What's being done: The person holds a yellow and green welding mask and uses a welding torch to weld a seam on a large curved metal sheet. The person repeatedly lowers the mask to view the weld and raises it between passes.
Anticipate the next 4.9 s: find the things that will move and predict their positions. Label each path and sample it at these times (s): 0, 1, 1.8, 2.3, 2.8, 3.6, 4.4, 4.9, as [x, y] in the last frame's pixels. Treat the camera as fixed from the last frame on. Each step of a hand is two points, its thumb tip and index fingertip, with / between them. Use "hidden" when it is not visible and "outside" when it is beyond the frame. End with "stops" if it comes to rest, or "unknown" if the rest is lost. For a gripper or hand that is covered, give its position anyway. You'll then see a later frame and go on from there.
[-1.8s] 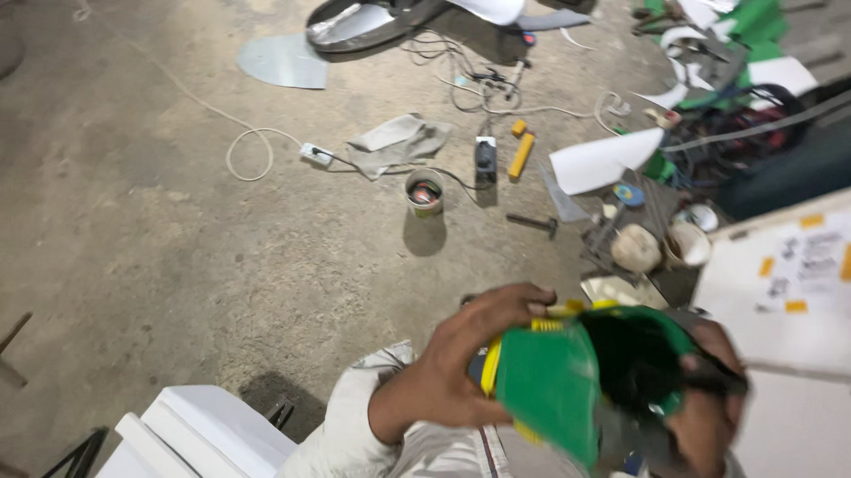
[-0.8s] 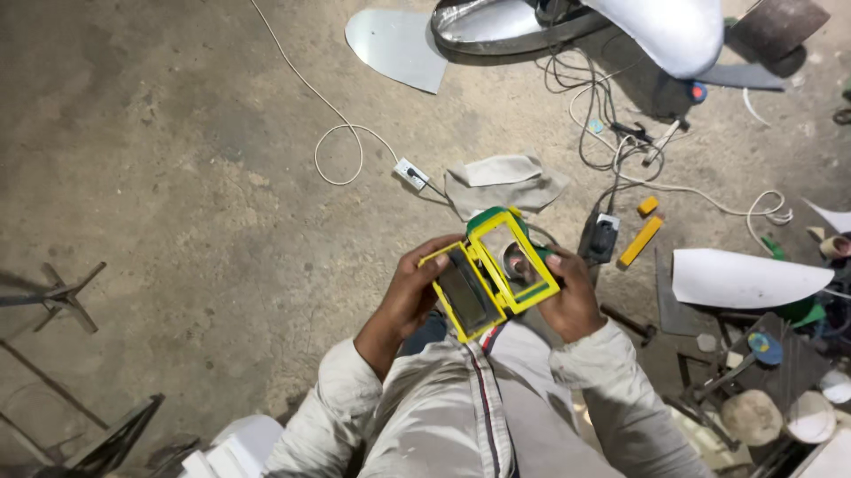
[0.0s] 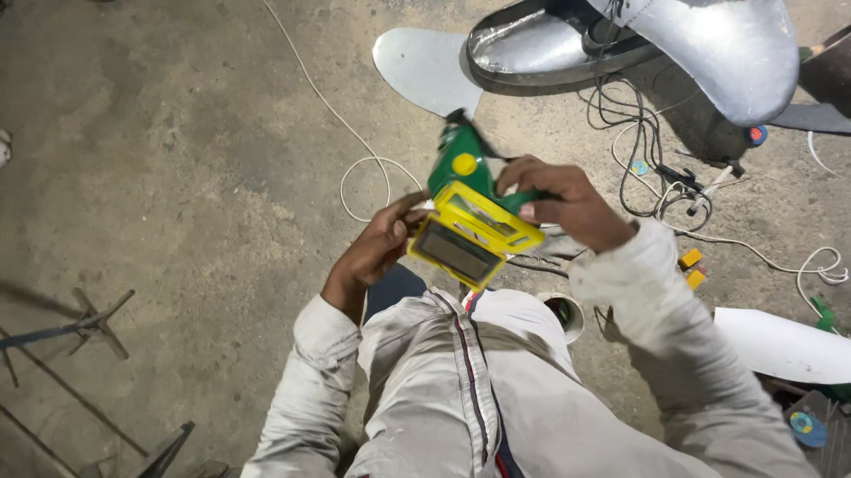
yellow and green welding mask: [472, 219] [447, 145] [441, 197] [431, 192] [427, 197] [430, 200] [431, 196] [459, 128]
left hand: [402, 223]/[432, 192] [436, 129]/[451, 134] [453, 174]/[464, 194] [442, 171]/[454, 194] [431, 171]/[449, 204] [438, 180]/[451, 202] [435, 171]/[450, 192] [418, 99]/[458, 123]
right hand: [519, 217]/[520, 210] [548, 288]/[536, 286] [394, 246]/[400, 229] [406, 265]/[415, 257] [429, 261]/[437, 247] [420, 273]/[431, 259] [442, 258]/[447, 240] [529, 247]/[540, 229]

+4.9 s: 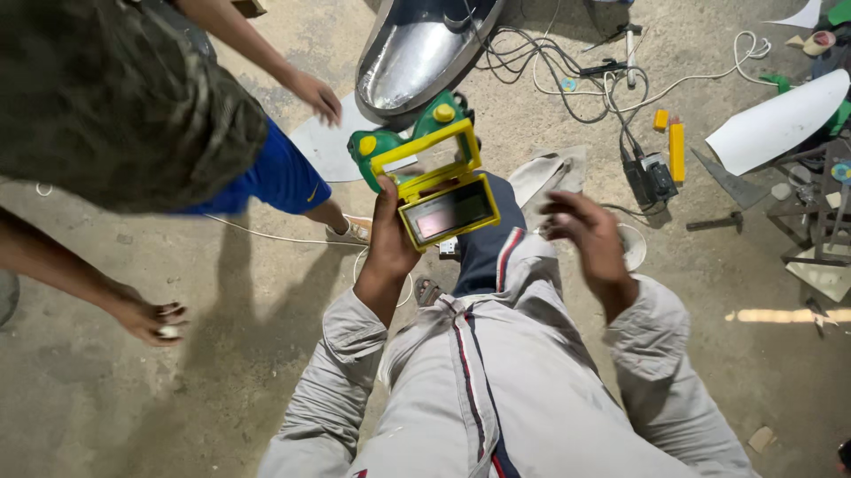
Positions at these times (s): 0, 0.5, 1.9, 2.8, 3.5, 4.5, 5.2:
yellow and green welding mask: [428, 173] [448, 118] [490, 83] [436, 85] [387, 95] [458, 59] [485, 39]
black welding torch with electrode rod: [602, 68] [602, 68] [602, 68] [602, 68] [602, 68] [626, 133] [637, 66]
left hand: [378, 179]/[420, 169] [381, 142]/[388, 121] [473, 101]/[465, 80] [431, 106]/[417, 90] [377, 112]/[373, 94] [441, 71]/[445, 56] [463, 60]/[467, 36]
right hand: [557, 215]/[547, 193] [514, 131]/[494, 126] [508, 75]/[501, 63] [470, 52]/[473, 23] [486, 29]/[497, 5] [644, 136]/[656, 143] [652, 85]/[704, 49]

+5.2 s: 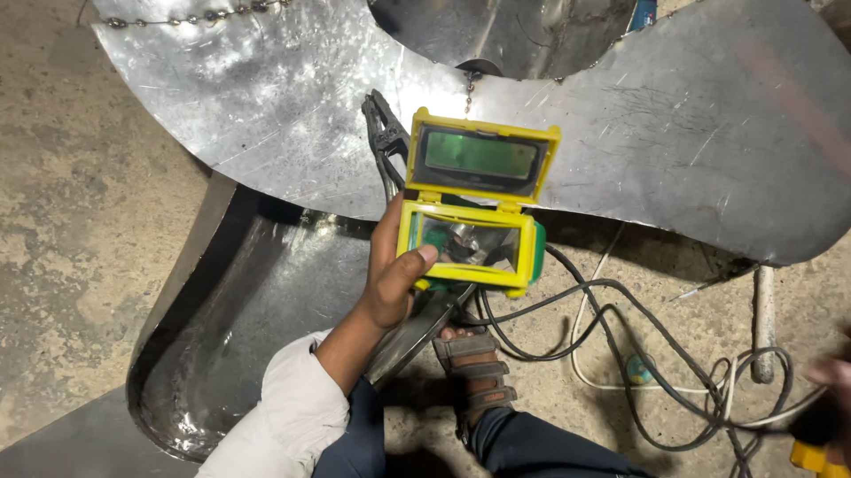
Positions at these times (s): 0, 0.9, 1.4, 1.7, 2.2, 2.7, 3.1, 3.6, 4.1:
yellow and green welding mask: [472, 208] [444, 220] [483, 218] [486, 219] [491, 221] [492, 221] [494, 222] [495, 226] [502, 212]
black welding torch with electrode rod: [827, 409] [592, 222] [589, 216] [593, 217] [599, 217] [600, 222] [632, 231] [649, 236] [641, 248]
left hand: [425, 257]/[436, 185] [402, 264]/[404, 198] [445, 272]/[439, 195] [448, 274]/[443, 195] [452, 276]/[448, 197] [452, 277]/[446, 195] [455, 278]/[447, 199] [456, 285]/[445, 200] [463, 270]/[457, 188]
right hand: [797, 368]/outside [564, 272]/[608, 194] [570, 270]/[606, 192] [575, 279]/[613, 194] [574, 268]/[621, 195] [576, 272]/[620, 197] [613, 250]/[663, 178] [640, 249]/[690, 186] [603, 283]/[681, 219]

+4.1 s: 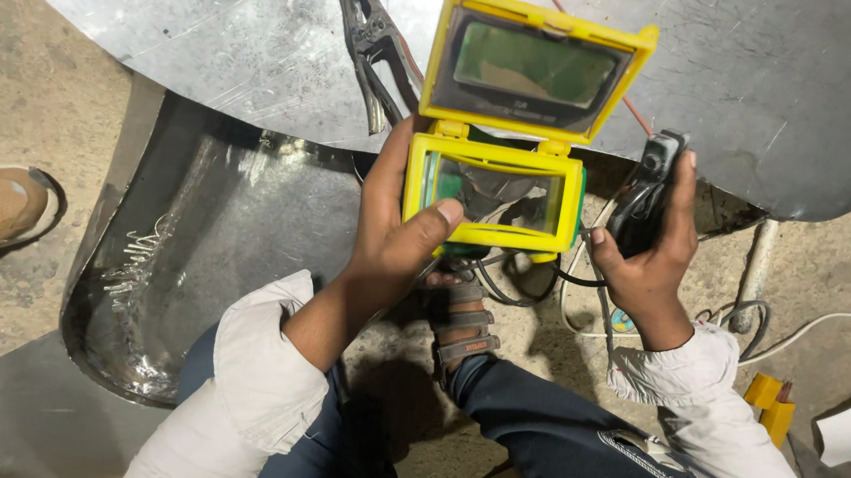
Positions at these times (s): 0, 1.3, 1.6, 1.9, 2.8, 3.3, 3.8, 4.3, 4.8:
yellow and green welding mask: [503, 143] [507, 160] [506, 162] [505, 161] [573, 254] [567, 242] [554, 220] [524, 176] [518, 172]
black welding torch with electrode rod: [648, 193] [648, 185] [637, 194] [630, 198] [680, 178] [644, 155] [639, 181] [634, 207] [651, 181]
left hand: [453, 210]/[452, 112] [451, 229]/[451, 122] [449, 231]/[448, 121] [449, 233]/[454, 120] [530, 300]/[533, 203] [520, 293]/[521, 198] [509, 272]/[504, 178] [476, 241]/[466, 142] [469, 238]/[454, 135]
right hand: [596, 226]/[690, 162] [605, 216]/[696, 141] [674, 174]/[644, 124] [682, 158]/[631, 148] [604, 224]/[707, 174] [581, 217]/[604, 178] [580, 214]/[613, 179] [575, 208]/[665, 151] [602, 206]/[696, 133]

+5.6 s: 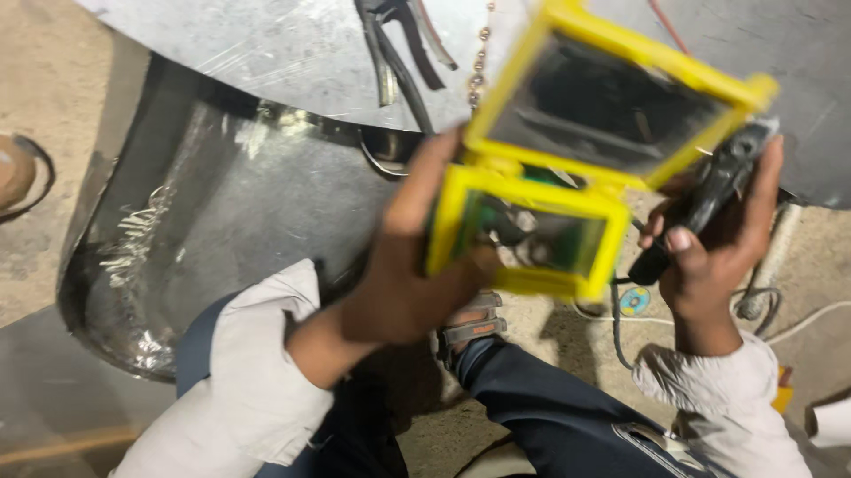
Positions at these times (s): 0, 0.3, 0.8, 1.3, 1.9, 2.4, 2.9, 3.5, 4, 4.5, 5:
yellow and green welding mask: [552, 179] [617, 229] [627, 235] [611, 248] [488, 247] [485, 244] [487, 243] [553, 166] [547, 184] [545, 173] [543, 172]
black welding torch with electrode rod: [711, 193] [715, 249] [713, 171] [710, 74] [678, 139] [687, 148] [691, 151] [726, 166] [677, 194] [678, 186] [689, 184]
left hand: [498, 254]/[498, 127] [543, 297]/[552, 172] [549, 306]/[565, 172] [524, 344]/[512, 191] [432, 330]/[406, 202] [437, 323]/[396, 198] [434, 328]/[394, 208] [488, 249]/[477, 125] [485, 262]/[478, 139] [481, 254]/[470, 132] [486, 249]/[479, 128]
right hand: [676, 225]/[766, 145] [657, 228]/[721, 178] [665, 211]/[699, 162] [682, 227]/[733, 97] [660, 222]/[697, 78] [653, 218]/[692, 81] [659, 220]/[700, 92] [656, 189]/[782, 132] [611, 193]/[715, 124] [606, 198]/[710, 123] [615, 195]/[730, 136]

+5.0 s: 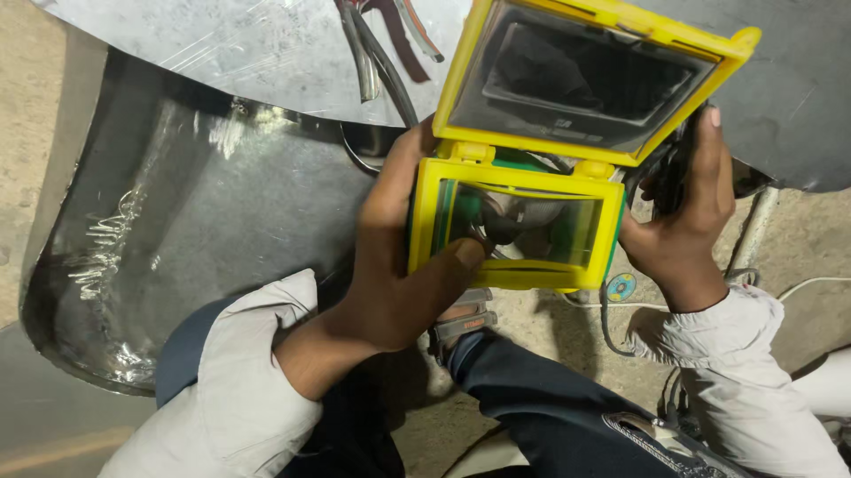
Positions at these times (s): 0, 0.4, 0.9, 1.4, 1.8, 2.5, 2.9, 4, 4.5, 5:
left hand: [476, 244]/[465, 120] [477, 241]/[459, 131] [479, 237]/[466, 122] [478, 243]/[451, 117] [481, 243]/[461, 124] [484, 241]/[460, 116] [482, 242]/[465, 120] [481, 238]/[455, 120] [481, 230]/[461, 112] [486, 229]/[457, 114]
right hand: [600, 183]/[711, 121] [602, 184]/[705, 115] [593, 179]/[706, 112] [603, 181]/[705, 110] [606, 176]/[715, 118] [595, 184]/[701, 106] [602, 182]/[717, 112] [595, 188]/[702, 110] [604, 183]/[712, 117] [604, 184]/[705, 110]

